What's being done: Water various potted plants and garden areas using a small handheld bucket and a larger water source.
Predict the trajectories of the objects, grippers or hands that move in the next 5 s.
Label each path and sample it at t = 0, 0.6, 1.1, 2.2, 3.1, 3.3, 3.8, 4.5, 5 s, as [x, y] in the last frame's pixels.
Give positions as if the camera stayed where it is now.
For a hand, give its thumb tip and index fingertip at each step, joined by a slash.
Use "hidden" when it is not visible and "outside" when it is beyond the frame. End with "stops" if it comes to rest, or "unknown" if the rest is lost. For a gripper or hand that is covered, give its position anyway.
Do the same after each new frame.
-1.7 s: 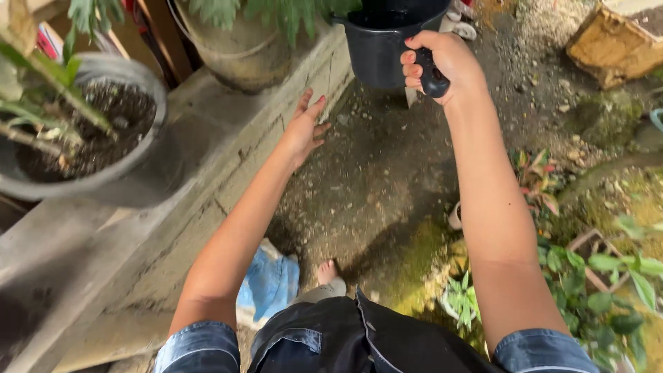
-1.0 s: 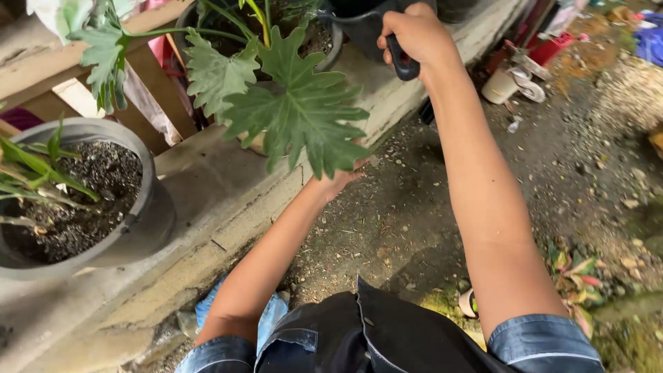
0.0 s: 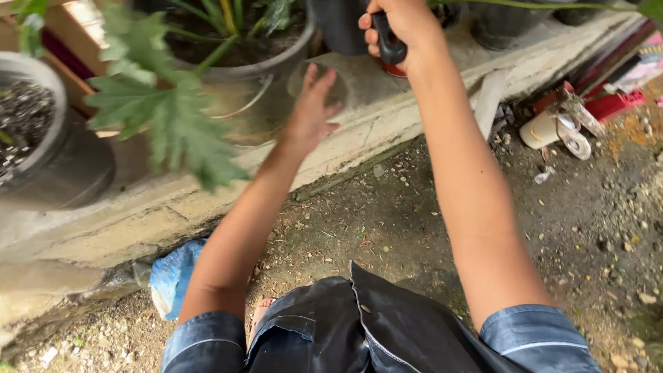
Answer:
black plastic water dipper with handle: [347, 23] [441, 96] [497, 58] outside [651, 56] outside outside outside outside
left hand: [332, 72]/[314, 67] [422, 83]/[401, 80] [456, 71]/[427, 61] [441, 35]/[419, 38] [579, 53]/[554, 49] [610, 63]/[574, 62] [584, 57]/[564, 45] [551, 17]/[531, 9] [543, 21]/[523, 6]
right hand: [372, 3]/[374, 10] [453, 128]/[454, 134] [505, 89]/[514, 90] [483, 23]/[491, 21] [652, 91]/[655, 95] outside outside outside outside

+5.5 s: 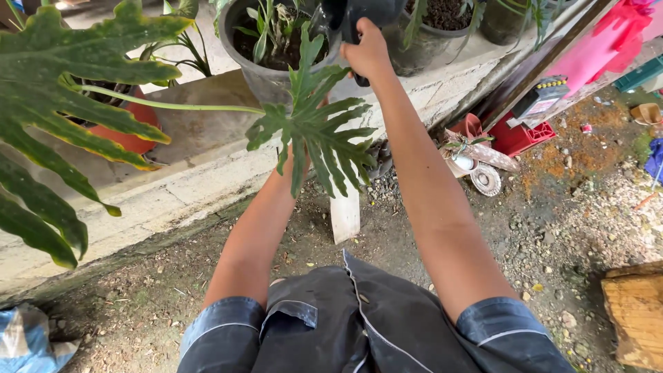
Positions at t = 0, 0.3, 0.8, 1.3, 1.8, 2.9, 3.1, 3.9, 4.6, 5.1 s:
black plastic water dipper with handle: [363, 12] [378, 29] [387, 137] [365, 166] [302, 178] [219, 190] [209, 191] [139, 240] [48, 352] outside
left hand: [327, 94]/[308, 75] [334, 100]/[314, 87] [376, 141]/[358, 135] [349, 182]/[344, 175] [299, 199]/[276, 184] [211, 213]/[191, 194] [205, 214]/[187, 199] [143, 264]/[113, 258] [73, 370]/outside outside
right hand: [342, 46]/[352, 38] [385, 52]/[384, 58] [397, 164]/[386, 172] [372, 203]/[365, 204] [319, 209]/[319, 213] [226, 231]/[231, 231] [219, 233]/[227, 232] [171, 275]/[177, 271] [99, 370]/[107, 362] outside

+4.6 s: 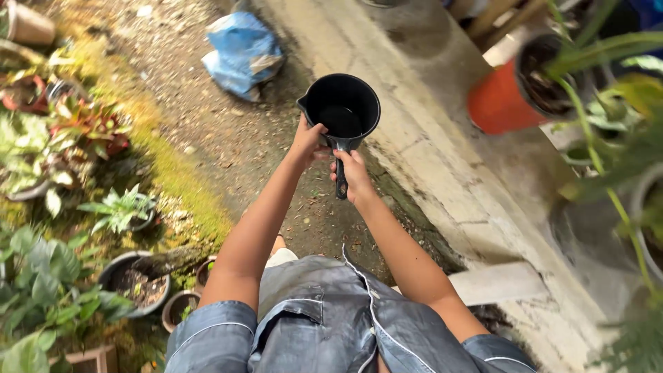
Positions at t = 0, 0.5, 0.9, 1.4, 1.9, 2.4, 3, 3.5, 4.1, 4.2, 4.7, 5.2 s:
black plastic water dipper with handle: [341, 111] [223, 90] [198, 63] outside outside outside outside outside outside outside outside outside
left hand: [326, 130]/[314, 110] [222, 115]/[208, 110] [203, 91]/[194, 91] [157, 13]/[151, 19] outside outside outside outside outside outside outside outside
right hand: [336, 150]/[338, 152] [240, 125]/[248, 130] [217, 89]/[225, 93] [169, 5]/[179, 12] outside outside outside outside outside outside outside outside

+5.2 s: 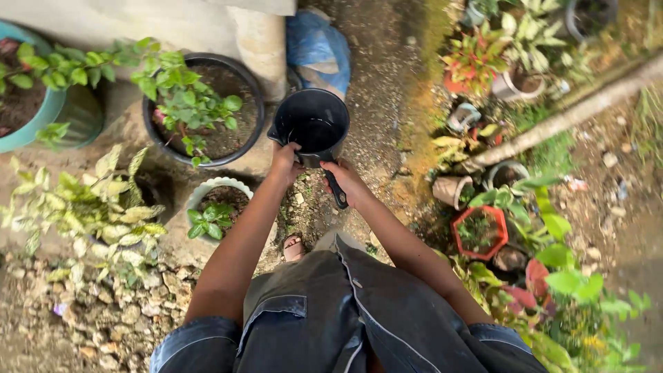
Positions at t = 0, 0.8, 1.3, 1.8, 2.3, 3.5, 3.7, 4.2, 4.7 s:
black plastic water dipper with handle: [311, 125] [357, 206] [282, 234] [141, 277] [46, 298] outside outside outside outside
left hand: [299, 147]/[287, 134] [339, 217]/[331, 202] [276, 246]/[256, 221] [113, 302]/[111, 261] [13, 325]/[37, 289] outside outside outside outside
right hand: [322, 162]/[326, 165] [359, 254]/[361, 253] [280, 287]/[287, 279] [143, 327]/[158, 323] [44, 352]/[60, 346] outside outside outside outside

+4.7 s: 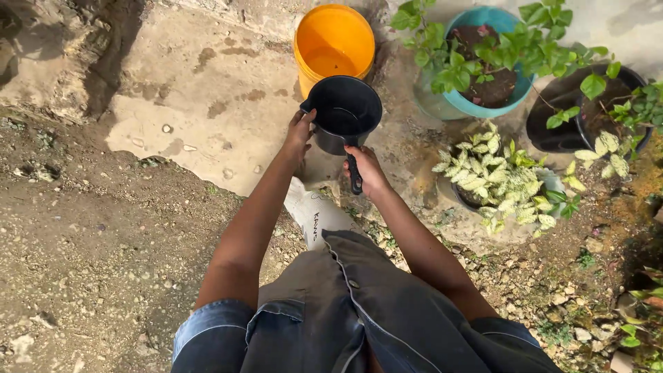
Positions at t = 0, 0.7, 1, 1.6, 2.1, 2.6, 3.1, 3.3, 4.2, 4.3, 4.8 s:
black plastic water dipper with handle: [343, 113] outside outside outside outside [343, 48] [345, 55] [342, 52] [350, 46] [351, 31] outside
left hand: [314, 111]/[306, 109] outside outside outside outside [326, 23]/[334, 2] [328, 26]/[342, 11] [323, 32]/[339, 23] [325, 15]/[335, 2] [323, 4]/outside outside
right hand: [347, 146]/[351, 149] outside/[318, 8] outside outside outside/[323, 3] [340, 59]/[335, 65] [322, 62]/[321, 70] [320, 57]/[320, 66] [333, 64]/[333, 67] [331, 53]/[331, 55] outside

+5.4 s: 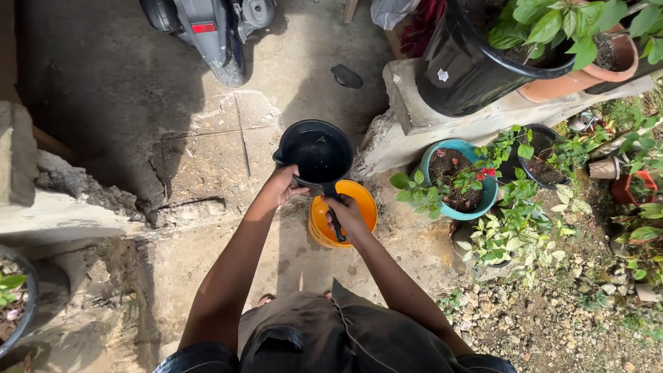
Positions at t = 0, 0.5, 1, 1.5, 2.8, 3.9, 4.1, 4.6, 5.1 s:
black plastic water dipper with handle: [315, 155] [287, 152] [310, 118] [332, 90] [377, 98] [367, 71] [371, 72] stops
left hand: [299, 171]/[300, 167] [273, 170]/[269, 156] [293, 130]/[297, 129] [313, 101]/[312, 90] [357, 100]/[363, 101] [345, 76]/[351, 80] [350, 75]/[355, 79] stops
right hand: [324, 199]/[325, 202] [301, 174]/[291, 191] [316, 136]/[312, 147] [336, 107]/[329, 117] [363, 108]/[355, 117] [351, 87]/[352, 97] [355, 87]/[354, 95] [354, 87]/[353, 96] [357, 92]/[355, 97]

